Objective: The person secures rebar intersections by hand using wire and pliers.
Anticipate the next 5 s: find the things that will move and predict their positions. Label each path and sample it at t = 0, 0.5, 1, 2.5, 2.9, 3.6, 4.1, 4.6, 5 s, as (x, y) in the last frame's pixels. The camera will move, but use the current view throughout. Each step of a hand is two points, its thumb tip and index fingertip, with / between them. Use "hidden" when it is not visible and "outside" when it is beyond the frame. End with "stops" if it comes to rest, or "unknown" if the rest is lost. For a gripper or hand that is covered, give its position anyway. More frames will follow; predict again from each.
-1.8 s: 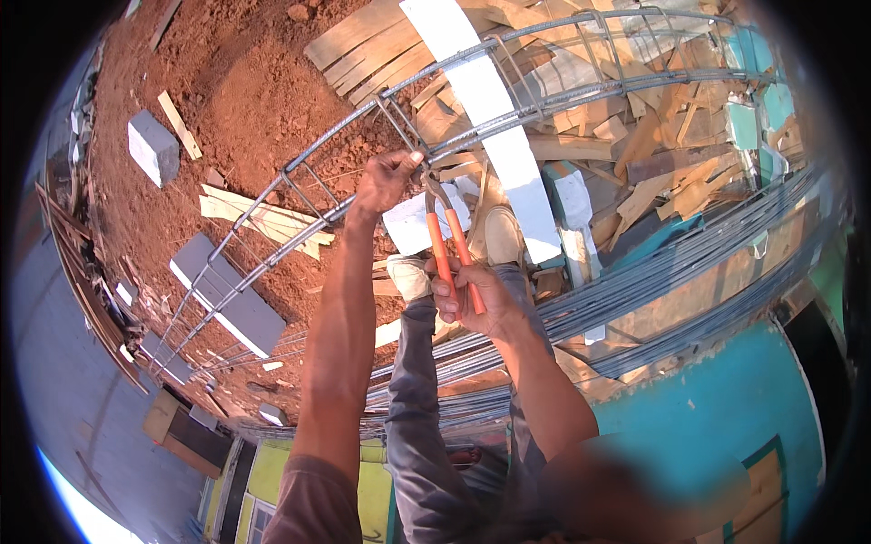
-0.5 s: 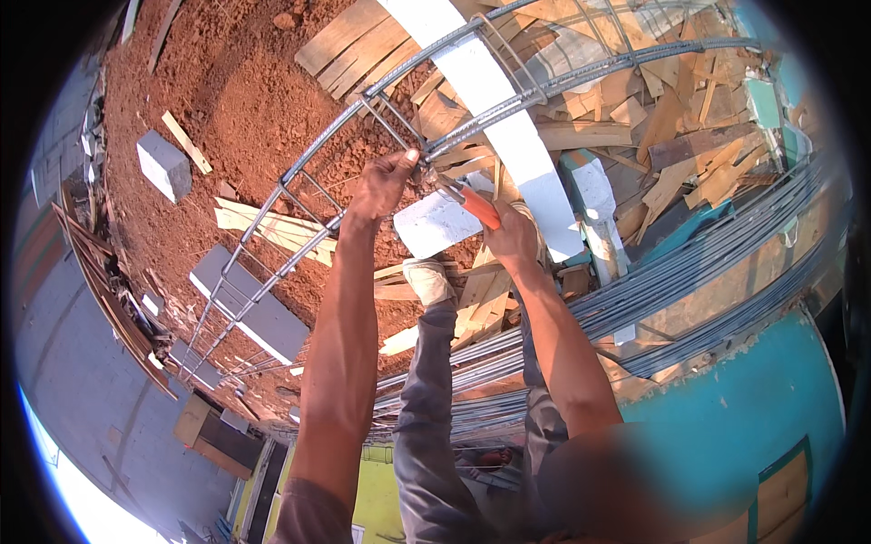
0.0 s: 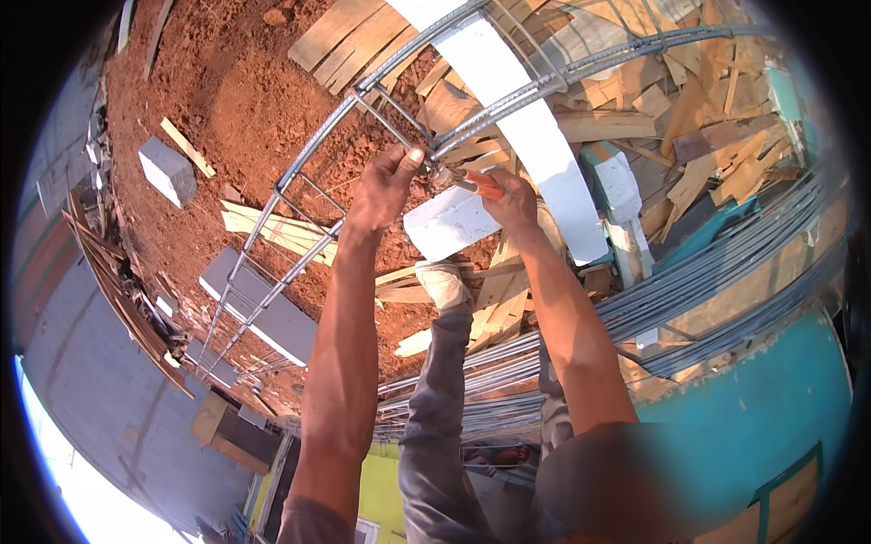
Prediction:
orange-handled pliers: (476, 184) (458, 243) (485, 240) (500, 216) (500, 213) (569, 191) stops
thin tie wire: (425, 163) (429, 190) (434, 220) (442, 221) (443, 221) (461, 305) (469, 314) (439, 395) (772, 334)
left hand: (416, 150)/(425, 155) (431, 162)/(401, 156) (423, 244)/(424, 246) (429, 251)/(442, 263) (432, 251)/(443, 262) (446, 322)/(457, 330) (458, 335)/(481, 365) (455, 418)/(472, 438) (457, 354)/(469, 308)
right hand: (482, 184)/(485, 179) (471, 274)/(456, 298) (499, 269)/(495, 273) (533, 271)/(504, 251) (511, 249)/(511, 247) (568, 217)/(595, 201) (505, 268)/(477, 251) (445, 370)/(427, 340) (822, 282)/(757, 247)

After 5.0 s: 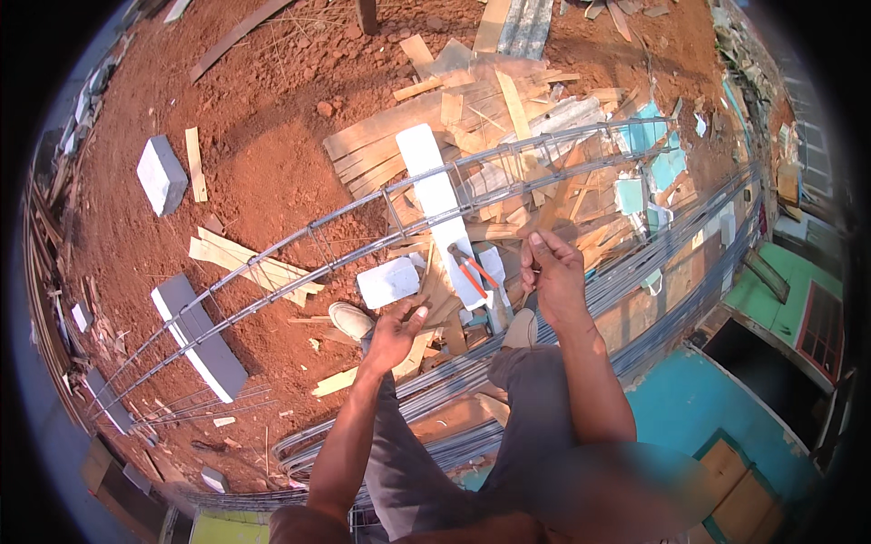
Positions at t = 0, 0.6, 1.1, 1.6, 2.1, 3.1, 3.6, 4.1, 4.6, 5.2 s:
thin tie wire: (524, 252) (451, 229) (465, 226) (460, 226) (456, 226) (469, 225) (462, 214) (461, 214) (464, 218) (458, 222)
left hand: (430, 310)/(430, 298) (446, 213)/(441, 224) (469, 214)/(458, 221) (465, 214)/(453, 213) (454, 213)/(446, 212) (465, 222)/(456, 219) (472, 223)/(457, 220) (465, 223)/(456, 219) (462, 222)/(451, 221) (456, 224)/(456, 217)
right hand: (530, 239)/(516, 239) (460, 234)/(454, 238) (462, 225)/(458, 227) (456, 231)/(456, 224) (461, 231)/(457, 231) (480, 227)/(481, 233) (466, 206)/(470, 205) (462, 202)/(466, 200) (482, 224)/(481, 215) (464, 227)/(462, 219)

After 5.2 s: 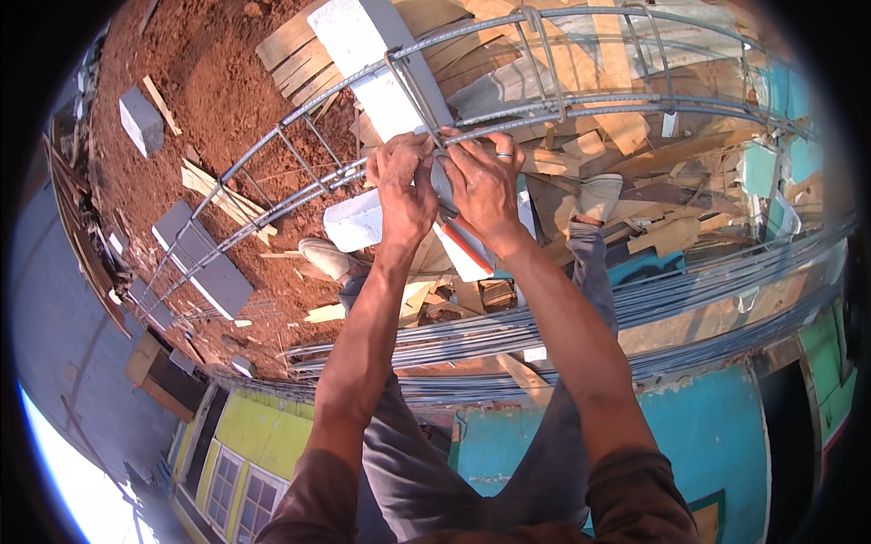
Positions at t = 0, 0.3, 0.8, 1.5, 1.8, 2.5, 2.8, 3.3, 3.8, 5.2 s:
orange-handled pliers: (461, 241) (461, 241) (461, 241) (461, 241) (466, 240) (475, 239) (503, 246) (499, 216) (487, 225) (476, 213)
thin tie wire: (437, 152) (437, 149) (445, 163) (447, 171) (447, 171) (455, 159) (453, 156) (450, 164) (446, 166) (440, 150)
left hand: (430, 156)/(430, 144) (427, 161)/(423, 146) (425, 179)/(429, 142) (435, 147)/(447, 154) (444, 150)/(455, 160) (454, 156)/(456, 161) (448, 157)/(443, 168) (442, 182)/(441, 188) (443, 184)/(440, 182) (441, 129)/(428, 150)
right hand: (450, 161)/(447, 146) (454, 156)/(451, 145) (455, 181)/(448, 190) (452, 190)/(447, 191) (450, 193)/(442, 190) (475, 260)/(486, 223) (509, 279)/(516, 252) (514, 267)/(498, 224) (495, 277)/(482, 231) (487, 254)/(501, 207)

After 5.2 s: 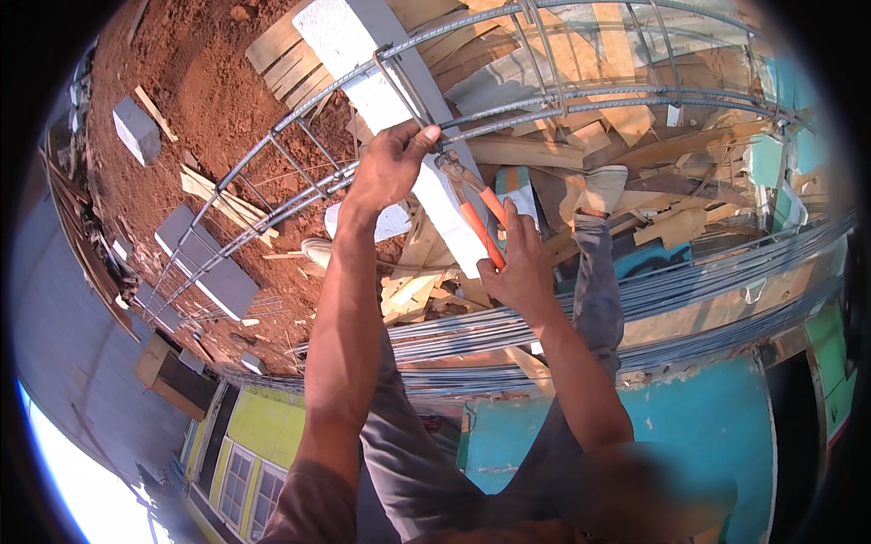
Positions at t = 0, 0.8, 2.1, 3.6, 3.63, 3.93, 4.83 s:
orange-handled pliers: (478, 214) (476, 173) (464, 234) (466, 235) (468, 238) (508, 247) (478, 216)
thin tie wire: (438, 150) (427, 146) (440, 148) (432, 164) (428, 163) (420, 147) (430, 173)
left hand: (439, 128)/(426, 149) (427, 117)/(433, 143) (445, 138)/(430, 154) (428, 191)/(422, 179) (419, 186)/(418, 176) (389, 154)/(396, 152) (420, 199)/(422, 201)
right hand: (490, 254)/(503, 206) (496, 183)/(499, 170) (476, 282)/(440, 254) (466, 284)/(453, 254) (471, 287)/(458, 257) (504, 287)/(499, 250) (490, 273)/(477, 215)

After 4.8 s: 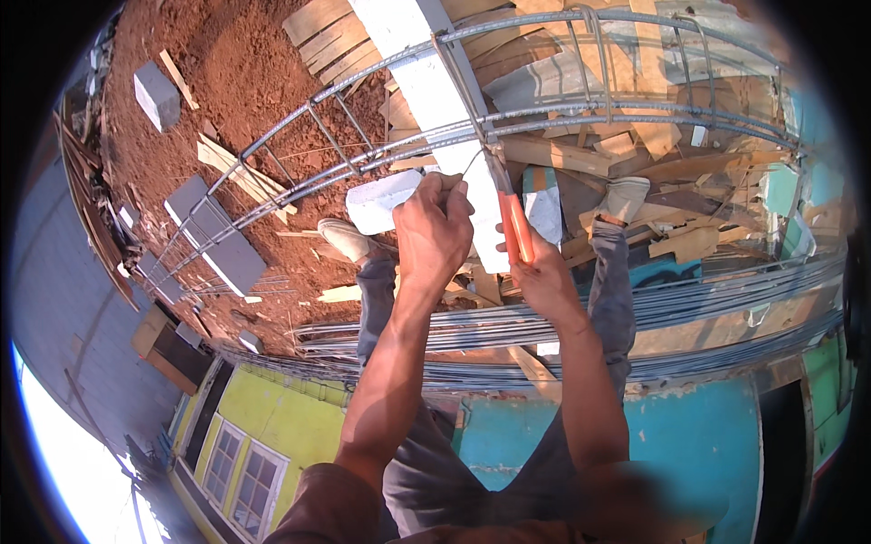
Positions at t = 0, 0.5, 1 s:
right hand: (515, 268)/(508, 210) (515, 275)/(497, 222) (504, 268)/(488, 233)

